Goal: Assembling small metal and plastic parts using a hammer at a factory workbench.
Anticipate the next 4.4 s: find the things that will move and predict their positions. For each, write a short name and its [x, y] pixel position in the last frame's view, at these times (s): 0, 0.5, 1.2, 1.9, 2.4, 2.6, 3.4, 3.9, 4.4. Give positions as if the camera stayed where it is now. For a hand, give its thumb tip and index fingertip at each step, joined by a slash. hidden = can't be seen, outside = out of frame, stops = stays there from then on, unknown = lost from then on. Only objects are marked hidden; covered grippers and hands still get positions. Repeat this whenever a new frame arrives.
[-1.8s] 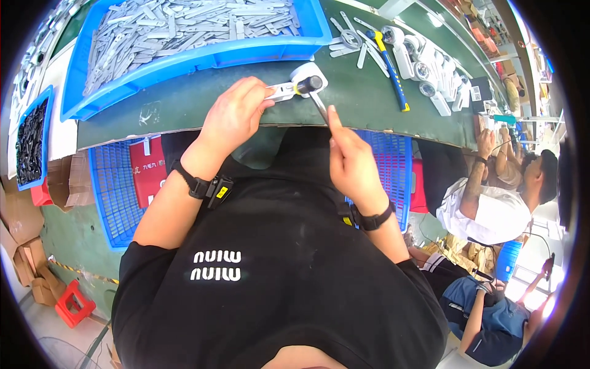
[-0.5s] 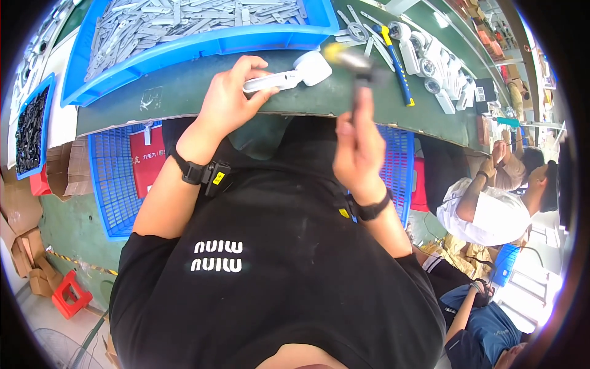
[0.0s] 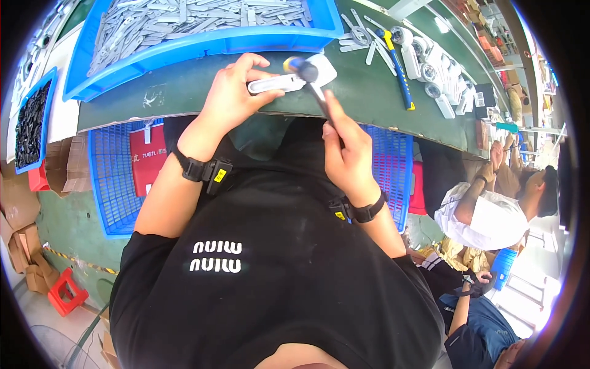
small mallet with yellow and black head: [320, 96] [284, 99] [328, 93] [336, 98] [344, 108] [352, 118] [349, 82] [357, 78] [357, 68]
white handheld fan housing: [291, 81] [292, 82] [294, 80] [295, 80] [275, 73] [297, 63] [279, 83] stops
left hand: [280, 93]/[266, 66] [275, 93]/[265, 61] [280, 93]/[268, 73] [282, 93]/[270, 83] [261, 78]/[250, 50] [292, 78]/[292, 52] [255, 1]/outside [251, 2]/outside [328, 90]/[325, 85]
right hand: [325, 128]/[322, 92] [304, 132]/[291, 97] [337, 134]/[335, 100] [343, 134]/[348, 98] [341, 137]/[345, 105] [342, 142]/[348, 113] [344, 103]/[343, 108] [346, 101]/[344, 103] [328, 90]/[324, 75]

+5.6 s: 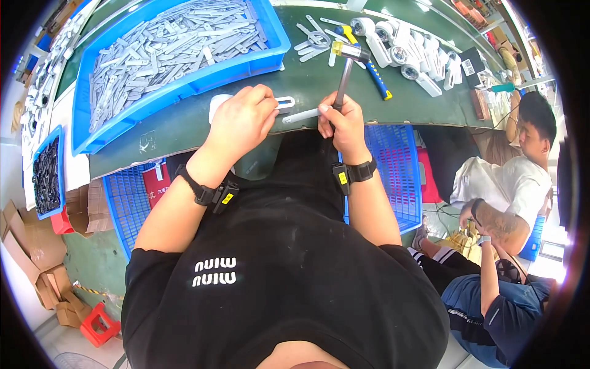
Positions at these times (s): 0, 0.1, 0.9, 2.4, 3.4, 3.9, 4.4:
small mallet with yellow and black head: [344, 80] [344, 80] [336, 76] [294, 78] [348, 103] [329, 107] [324, 107]
grey flat cover strip: [301, 115] [301, 116] [298, 100] [277, 105] [280, 104] [279, 104] [283, 106]
left hand: [273, 112]/[274, 108] [272, 114]/[273, 108] [267, 111]/[266, 93] [268, 114]/[266, 106] [268, 114]/[266, 110] [271, 114]/[267, 109] [263, 114]/[277, 101]
right hand: [321, 104]/[325, 107] [320, 105]/[323, 108] [320, 93]/[318, 97] [284, 101]/[289, 101] [338, 135]/[339, 105] [328, 139]/[327, 109] [331, 132]/[330, 108]

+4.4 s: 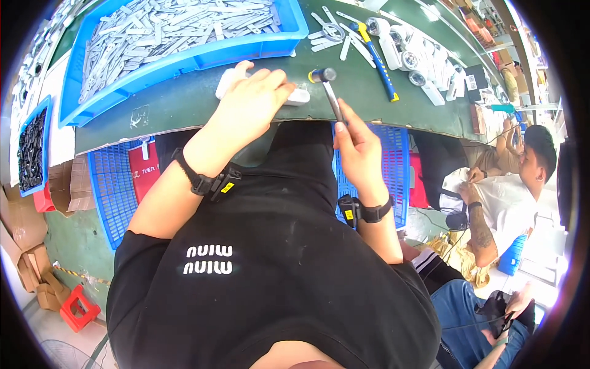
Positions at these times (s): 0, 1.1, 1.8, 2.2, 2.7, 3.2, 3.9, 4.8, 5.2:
small mallet with yellow and black head: [333, 100] [280, 97] [341, 78] [302, 89] [301, 88] [294, 90] [260, 106] [254, 106] [287, 97]
white handheld fan housing: [265, 91] [271, 83] [273, 82] [273, 81] [272, 82] stops
grey flat cover strip: [291, 93] [247, 89] [261, 84] [262, 82] [260, 84] [255, 87] [257, 83] [254, 85] [247, 91]
left hand: [270, 99]/[285, 87] [254, 91]/[244, 69] [259, 93]/[257, 85] [258, 94]/[256, 85] [258, 93]/[254, 85] [259, 91]/[248, 85] [256, 93]/[236, 71] [244, 100]/[227, 73] [239, 101]/[226, 74]
right hand: [337, 126]/[338, 101] [306, 123]/[295, 93] [333, 114]/[338, 82] [319, 112]/[316, 86] [319, 114]/[316, 86] [308, 112]/[305, 85] [287, 125]/[277, 95] [278, 130]/[265, 104] [298, 127]/[291, 99]

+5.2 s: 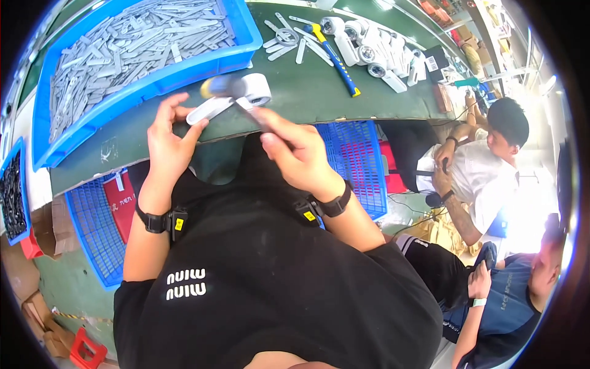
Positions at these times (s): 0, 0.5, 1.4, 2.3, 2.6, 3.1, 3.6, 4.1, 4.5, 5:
small mallet with yellow and black head: [249, 110] [365, 54] [338, 84] [288, 90] [298, 71] [292, 67] [274, 75] [269, 73] [292, 83] [290, 110]
white handheld fan housing: [229, 99] [94, 214] [146, 244] [146, 244] hidden hidden hidden hidden hidden hidden
white handheld fan housing: [341, 41] [341, 41] [294, 100] [229, 106] [232, 107] [228, 106] [232, 106] [231, 102] [232, 101] [235, 100]
grey flat cover strip: [209, 109] [86, 218] hidden hidden hidden hidden hidden hidden hidden hidden
grey flat cover strip: hidden hidden hidden [148, 36] [247, 99] [244, 100] [247, 100] [253, 99] stops
left hand: [203, 120]/[187, 95] [72, 215]/[76, 207] [112, 228]/[113, 233] [132, 50]/[135, 45] [218, 102]/[227, 92] [236, 110]/[233, 82] [237, 109]/[231, 100] [246, 108]/[243, 100] [245, 104]/[242, 103] [245, 104]/[241, 100]
right hand: [263, 138]/[253, 112] [353, 67]/[361, 64] [323, 115]/[323, 99] [276, 105]/[276, 85] [263, 103]/[263, 81] [267, 95]/[263, 93] [264, 97]/[266, 96] [262, 97]/[261, 95] [300, 118]/[300, 82] [304, 139]/[299, 110]

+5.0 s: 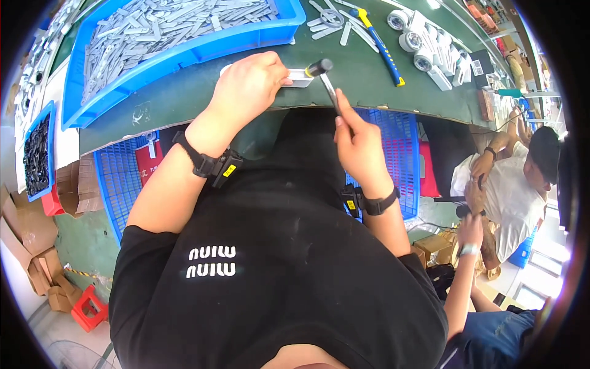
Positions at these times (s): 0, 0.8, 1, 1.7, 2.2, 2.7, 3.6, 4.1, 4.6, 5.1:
small mallet with yellow and black head: [330, 91] [353, 89] [335, 95] [353, 87] [311, 84] [307, 85] [310, 87] [311, 87] [343, 90] [311, 95]
white handheld fan housing: [275, 77] [286, 84] [285, 85] [286, 76] stops
grey flat cover strip: [293, 74] [284, 105] [266, 83] [271, 78] [268, 76] [269, 76] [268, 76] [264, 80] stops
left hand: [284, 80]/[280, 76] [277, 106]/[294, 101] [255, 101]/[257, 86] [268, 90]/[261, 82] [268, 89]/[261, 80] [267, 87]/[259, 81] [268, 87]/[258, 81] [264, 87]/[253, 75] [266, 89]/[255, 74] [266, 90]/[255, 69]
right hand: [342, 123]/[339, 92] [346, 120]/[352, 90] [337, 125]/[338, 97] [352, 120]/[353, 88] [329, 114]/[324, 82] [324, 110]/[321, 79] [325, 118]/[324, 83] [314, 119]/[307, 90] [329, 113]/[327, 87] [314, 119]/[310, 88]

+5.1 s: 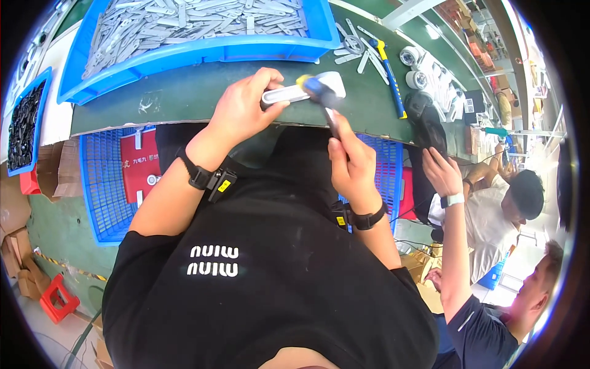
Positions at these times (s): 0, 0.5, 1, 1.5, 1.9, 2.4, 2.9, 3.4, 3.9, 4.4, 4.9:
small mallet with yellow and black head: [330, 116] [318, 107] [343, 112] [350, 108] [352, 120] [353, 124] [351, 79] [323, 66] [314, 60] [304, 67] [314, 79]
white handheld fan housing: [301, 91] [302, 90] [302, 90] [251, 83] [259, 86] [259, 86] [259, 86] [266, 93] [265, 95] [274, 94] [277, 92]
grey flat cover strip: hidden hidden hidden hidden hidden outside [290, 94] [283, 91] [284, 92] [286, 92] [295, 91]
left hand: [283, 102]/[278, 80] [282, 104]/[278, 77] [278, 105]/[278, 85] [307, 104]/[315, 91] [262, 7]/[262, 6] [266, 3]/outside [293, 106]/[293, 92] [271, 100]/[272, 73] [275, 103]/[264, 94] [274, 101]/[272, 92] [281, 99]/[276, 92]
right hand: [328, 139]/[331, 110] [327, 137]/[328, 107] [340, 135]/[343, 110] [347, 128]/[348, 107] [342, 140]/[341, 123] [342, 144]/[343, 126] [316, 100]/[310, 99] [304, 88]/[302, 93] [301, 89]/[302, 91] [296, 91]/[298, 91] [311, 100]/[312, 77]

